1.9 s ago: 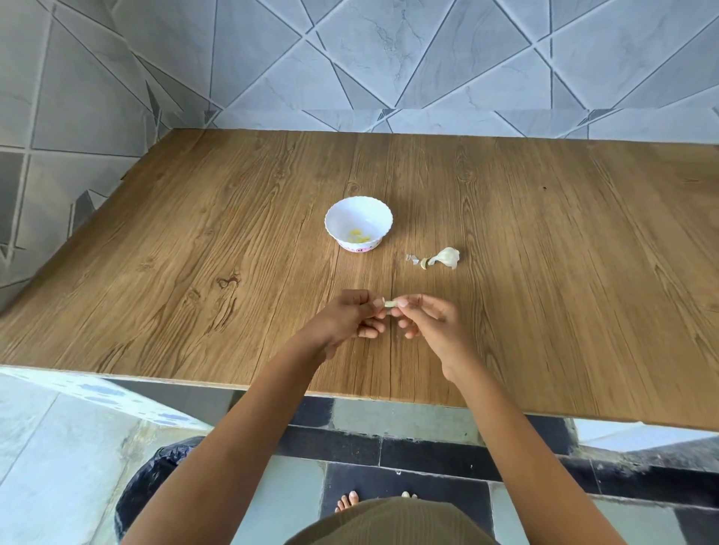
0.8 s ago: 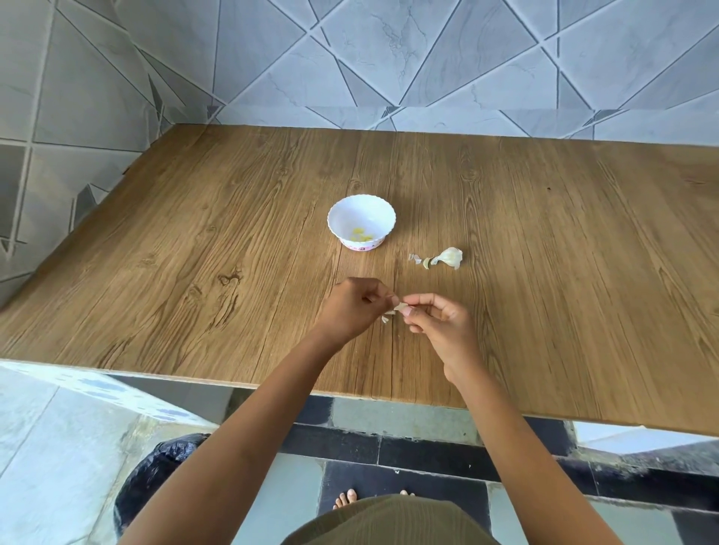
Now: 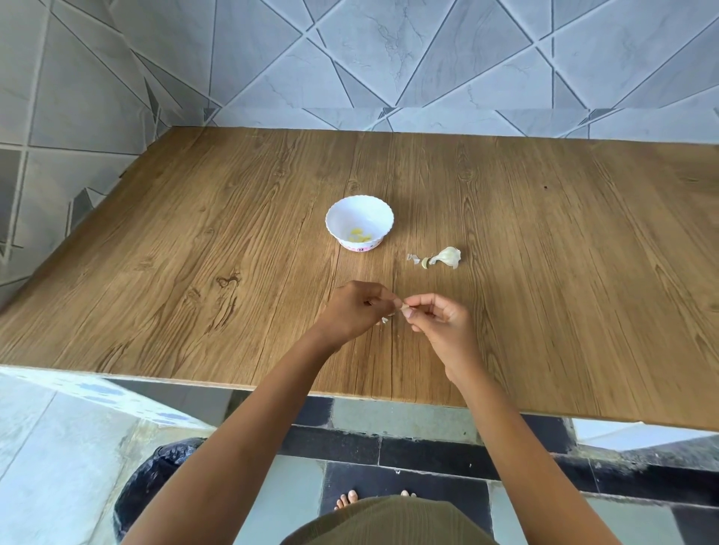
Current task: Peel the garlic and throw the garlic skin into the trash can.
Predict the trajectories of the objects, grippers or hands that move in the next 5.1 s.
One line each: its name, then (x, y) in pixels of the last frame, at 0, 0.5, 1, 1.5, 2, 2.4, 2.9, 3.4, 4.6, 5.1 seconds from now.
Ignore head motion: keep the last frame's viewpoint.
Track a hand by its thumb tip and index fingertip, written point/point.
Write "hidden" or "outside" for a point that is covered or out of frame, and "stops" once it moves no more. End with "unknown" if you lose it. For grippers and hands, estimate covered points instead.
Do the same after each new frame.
small garlic clove: (402, 308) (401, 304) (396, 300) (328, 278) stops
bits of garlic skin: (385, 320) (385, 320) (385, 320) (385, 320) (385, 320) (382, 319) (375, 323) (356, 304) (333, 308) (327, 309)
left hand: (396, 303)/(399, 311) (390, 296)/(394, 302) (369, 301)/(381, 298) (320, 279)/(325, 278) (346, 292)/(354, 287) (338, 294)/(344, 294) (345, 295)/(351, 295) (357, 290)/(360, 287) (335, 289)/(347, 288) (329, 288)/(342, 287)
right hand: (405, 311)/(404, 303) (405, 311)/(405, 305) (402, 306)/(401, 301) (387, 292)/(383, 283) (406, 277)/(404, 258) (379, 324)/(369, 295) (393, 324)/(375, 317) (375, 294)/(346, 284) (377, 307)/(383, 285) (371, 329)/(373, 317)

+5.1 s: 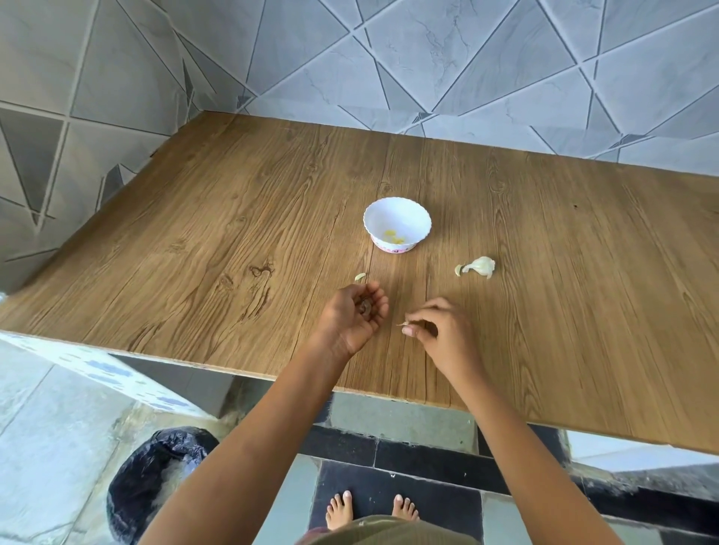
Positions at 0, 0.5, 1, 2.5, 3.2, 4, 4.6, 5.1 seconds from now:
bits of garlic skin: (365, 308) (372, 315) (369, 322) hidden hidden hidden hidden hidden
left hand: (367, 287)/(382, 287) (375, 295)/(389, 296) (367, 302)/(383, 299) (140, 502)/(152, 495) (85, 500)/(89, 488) (283, 339)/(270, 310) (355, 273)/(361, 277) (395, 227)/(400, 228)
right hand: (404, 331)/(405, 320) (404, 307)/(400, 308) (402, 315)/(405, 290) (147, 475)/(144, 473) (120, 471)/(124, 460) (344, 340)/(346, 313) (453, 323)/(462, 289) (457, 311)/(483, 286)

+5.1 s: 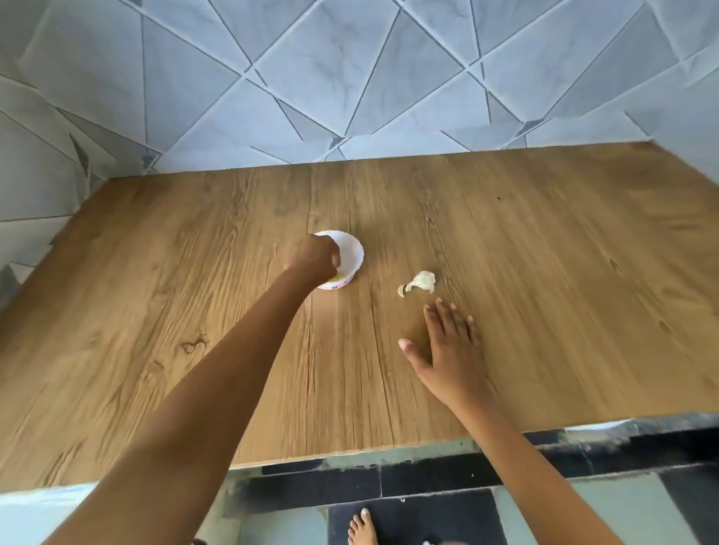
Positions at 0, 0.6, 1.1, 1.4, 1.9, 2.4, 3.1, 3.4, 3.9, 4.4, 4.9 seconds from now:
small garlic clove: (401, 290) (403, 290) (392, 314) (385, 330) (372, 359) (381, 342) (377, 338) (382, 342) (381, 342) (377, 339) (374, 336)
left hand: (330, 262)/(336, 260) (395, 287)/(402, 290) (372, 329)/(374, 333) (369, 355)/(375, 349) (367, 351)/(373, 357) (372, 340)/(372, 334) (374, 337)/(369, 348) (373, 339)/(371, 342) (374, 341)/(372, 353) (370, 337)/(370, 352) (368, 340)/(372, 346)
right hand: (405, 340)/(429, 301) (416, 338)/(429, 303) (414, 359)/(417, 332) (404, 364)/(410, 340) (400, 360)/(408, 332) (380, 343)/(377, 346) (382, 334)/(386, 352) (385, 342)/(386, 352) (386, 336)/(388, 356) (386, 333)/(395, 348) (390, 330)/(386, 345)

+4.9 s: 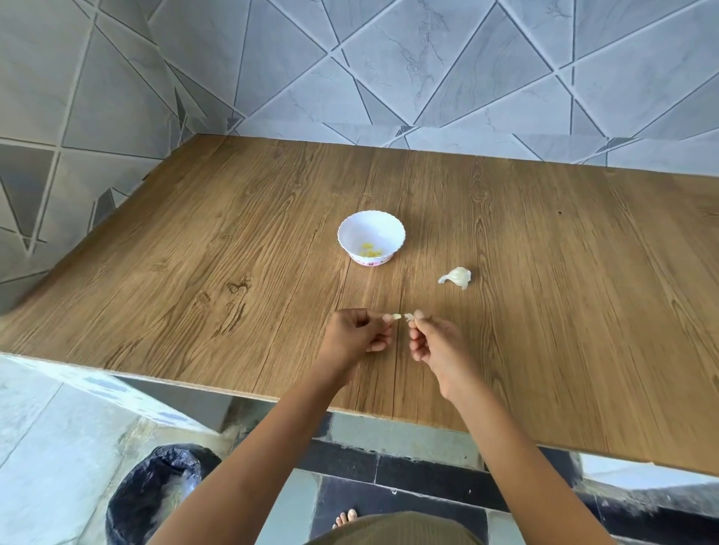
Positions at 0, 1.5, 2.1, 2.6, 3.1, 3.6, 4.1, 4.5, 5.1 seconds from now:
small garlic clove: (397, 316) (405, 321) (402, 322) (346, 289) stops
bits of garlic skin: (409, 317) (383, 344) (383, 344) (383, 344) (383, 344) (384, 349) (377, 328) (357, 331) (349, 328)
left hand: (390, 317)/(392, 324) (385, 324)/(381, 325) (391, 317)/(394, 309) (342, 289)/(342, 286) (343, 303)/(346, 297) (337, 315)/(343, 312) (356, 314)/(368, 318) (360, 310)/(372, 312) (350, 309)/(365, 308)
right hand: (412, 313)/(406, 326) (407, 325)/(407, 317) (402, 324)/(402, 317) (396, 345)/(407, 325) (371, 329)/(374, 291) (381, 353)/(370, 330) (383, 327)/(372, 321) (358, 321)/(365, 328) (403, 318)/(395, 308)

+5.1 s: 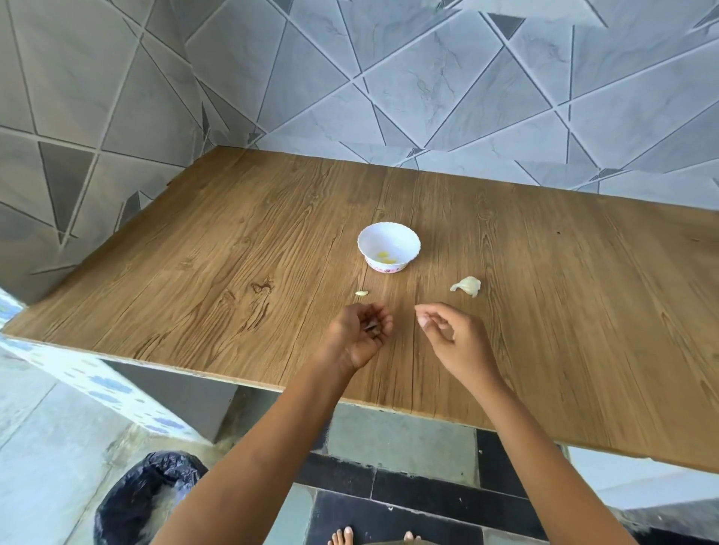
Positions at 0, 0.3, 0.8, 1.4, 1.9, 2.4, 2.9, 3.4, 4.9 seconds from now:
bits of garlic skin: (372, 327) (358, 330) (357, 333) (352, 336) (378, 333) (318, 357) (40, 525) (24, 516) hidden
left hand: (372, 310)/(388, 308) (358, 313)/(372, 311) (357, 315)/(371, 314) (355, 316)/(367, 317) (380, 316)/(393, 318) (319, 339)/(331, 335) (38, 497)/(42, 489) (29, 500)/(34, 492) (125, 508)/(141, 503)
right hand: (423, 319)/(415, 309) (414, 353)/(423, 326) (400, 369)/(391, 358) (398, 323)/(385, 317) (398, 318)/(391, 308) (363, 338)/(356, 324) (113, 449)/(97, 433) (65, 473)/(59, 461) (119, 516)/(129, 513)

